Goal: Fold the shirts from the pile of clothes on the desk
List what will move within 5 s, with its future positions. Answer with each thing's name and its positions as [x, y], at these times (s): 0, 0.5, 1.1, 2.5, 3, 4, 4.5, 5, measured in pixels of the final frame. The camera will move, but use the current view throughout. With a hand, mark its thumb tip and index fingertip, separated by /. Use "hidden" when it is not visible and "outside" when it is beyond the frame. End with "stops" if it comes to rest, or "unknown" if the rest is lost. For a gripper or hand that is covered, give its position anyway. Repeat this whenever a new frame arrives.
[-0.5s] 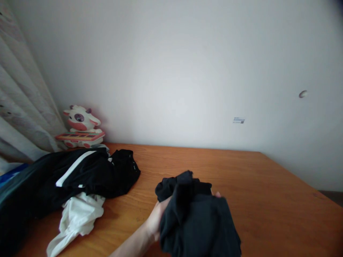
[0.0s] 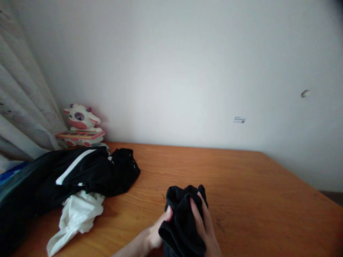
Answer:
black T-shirt with white and pink chest print: [183, 220] [187, 218] [189, 223] [155, 189] [171, 191] [103, 156] stops
left hand: [170, 206]/[189, 209] [190, 225]/[192, 227] [187, 208]/[193, 208] [145, 172]/[160, 169] [176, 206]/[177, 184] [95, 200]/[93, 177] [82, 185]/[91, 169] [144, 181]/[148, 166]
right hand: [179, 227]/[192, 201] [185, 227]/[190, 208] [186, 229]/[191, 207] [168, 177]/[169, 166] [186, 178]/[176, 173] [170, 184]/[167, 183] [167, 185]/[165, 187] [184, 179]/[183, 174]

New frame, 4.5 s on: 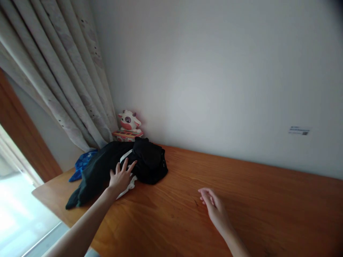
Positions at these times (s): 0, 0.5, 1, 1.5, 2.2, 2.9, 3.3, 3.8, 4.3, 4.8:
black T-shirt with white and pink chest print: [148, 153] [148, 153] [148, 153] [148, 153] [148, 153] [148, 153] [148, 153] [175, 163] [196, 178] [198, 173]
left hand: [130, 174]/[136, 162] [178, 182]/[182, 168] [190, 187]/[192, 181] [190, 187]/[192, 181] [129, 164]/[147, 156] [148, 164]/[160, 161] [155, 163]/[158, 162] [191, 183]/[182, 188] [205, 209]/[200, 210] [197, 196]/[209, 190]
right hand: [203, 191]/[199, 193] [220, 189]/[218, 184] [214, 194]/[217, 186] [217, 195]/[218, 188] [217, 196]/[218, 188] [217, 196]/[218, 188] [217, 196]/[218, 188] [215, 199]/[221, 180] [213, 212]/[210, 186] [214, 194]/[213, 186]

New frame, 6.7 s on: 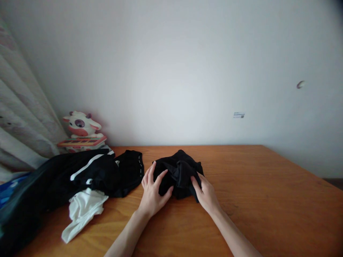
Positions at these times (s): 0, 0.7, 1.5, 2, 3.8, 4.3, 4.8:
black T-shirt with white and pink chest print: [178, 175] [179, 177] [178, 178] [182, 178] [171, 181] [170, 181] [175, 183]
left hand: [168, 185]/[167, 171] [161, 180]/[163, 179] [172, 193]/[169, 182] [171, 189]/[169, 180] [121, 168]/[124, 163] [156, 181]/[142, 163] [158, 191]/[173, 179]
right hand: [193, 178]/[190, 175] [197, 177]/[191, 176] [201, 173]/[198, 174] [213, 170]/[211, 166] [220, 169]/[216, 167] [189, 190]/[193, 174] [190, 188]/[192, 169]

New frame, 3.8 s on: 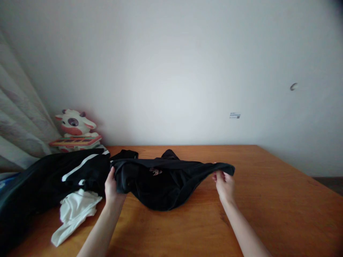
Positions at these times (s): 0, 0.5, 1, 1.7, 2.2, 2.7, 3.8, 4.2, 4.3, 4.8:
black T-shirt with white and pink chest print: [166, 181] [166, 181] [171, 183] [174, 187] [178, 200] [175, 196] [177, 200] [173, 199] [174, 199] [177, 204]
left hand: [115, 168]/[119, 163] [152, 181]/[138, 163] [154, 191]/[168, 179] [158, 178]/[158, 179] [170, 200]/[168, 202] [141, 170]/[142, 172] [157, 192]/[158, 184] [145, 166]/[151, 168] [152, 172]/[153, 169] [159, 205]/[161, 203]
right hand: [215, 169]/[212, 167] [185, 190]/[189, 174] [185, 188]/[187, 169] [186, 186]/[189, 169] [183, 196]/[174, 192] [214, 170]/[216, 170] [189, 185]/[188, 169] [191, 179]/[188, 172] [189, 180]/[188, 172] [180, 194]/[187, 170]

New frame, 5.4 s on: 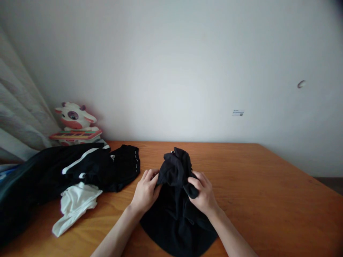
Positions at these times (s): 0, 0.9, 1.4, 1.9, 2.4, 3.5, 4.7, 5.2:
black T-shirt with white and pink chest print: [177, 198] [173, 181] [172, 187] [173, 187] [175, 177] [176, 179] [175, 169] [179, 181]
left hand: [158, 181]/[164, 178] [150, 174]/[146, 167] [147, 177]/[152, 182] [158, 184]/[160, 171] [143, 170]/[145, 167] [152, 193]/[152, 184] [150, 170]/[149, 170] [154, 182]/[154, 183]
right hand: [189, 185]/[185, 182] [199, 171]/[206, 166] [206, 171]/[204, 166] [190, 181]/[193, 169] [212, 167]/[216, 160] [188, 187]/[191, 186] [204, 166]/[204, 171] [211, 164]/[202, 167]

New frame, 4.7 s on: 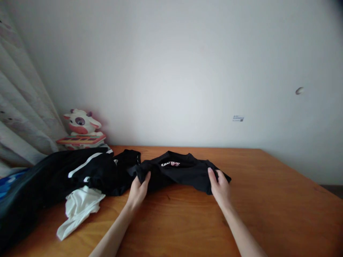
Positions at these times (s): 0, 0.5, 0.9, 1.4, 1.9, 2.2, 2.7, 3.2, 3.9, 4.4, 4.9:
black T-shirt with white and pink chest print: [177, 173] [181, 186] [178, 187] [181, 190] [181, 195] [182, 197] [186, 216] [185, 217] [183, 216] [186, 223] [184, 210]
left hand: [153, 175]/[152, 175] [157, 186]/[156, 188] [163, 188]/[152, 202] [170, 189]/[166, 190] [170, 193]/[173, 191] [169, 199]/[173, 194] [173, 208]/[170, 218] [155, 179]/[157, 178] [137, 168]/[137, 166] [149, 205]/[148, 208] [153, 176]/[154, 168]
right hand: [206, 172]/[206, 176] [212, 170]/[204, 173] [186, 194]/[189, 173] [188, 203]/[190, 201] [188, 185]/[188, 183] [188, 189]/[190, 195] [195, 212]/[206, 216] [204, 173]/[206, 175] [215, 172]/[213, 170] [208, 203]/[205, 203] [202, 181]/[199, 175]

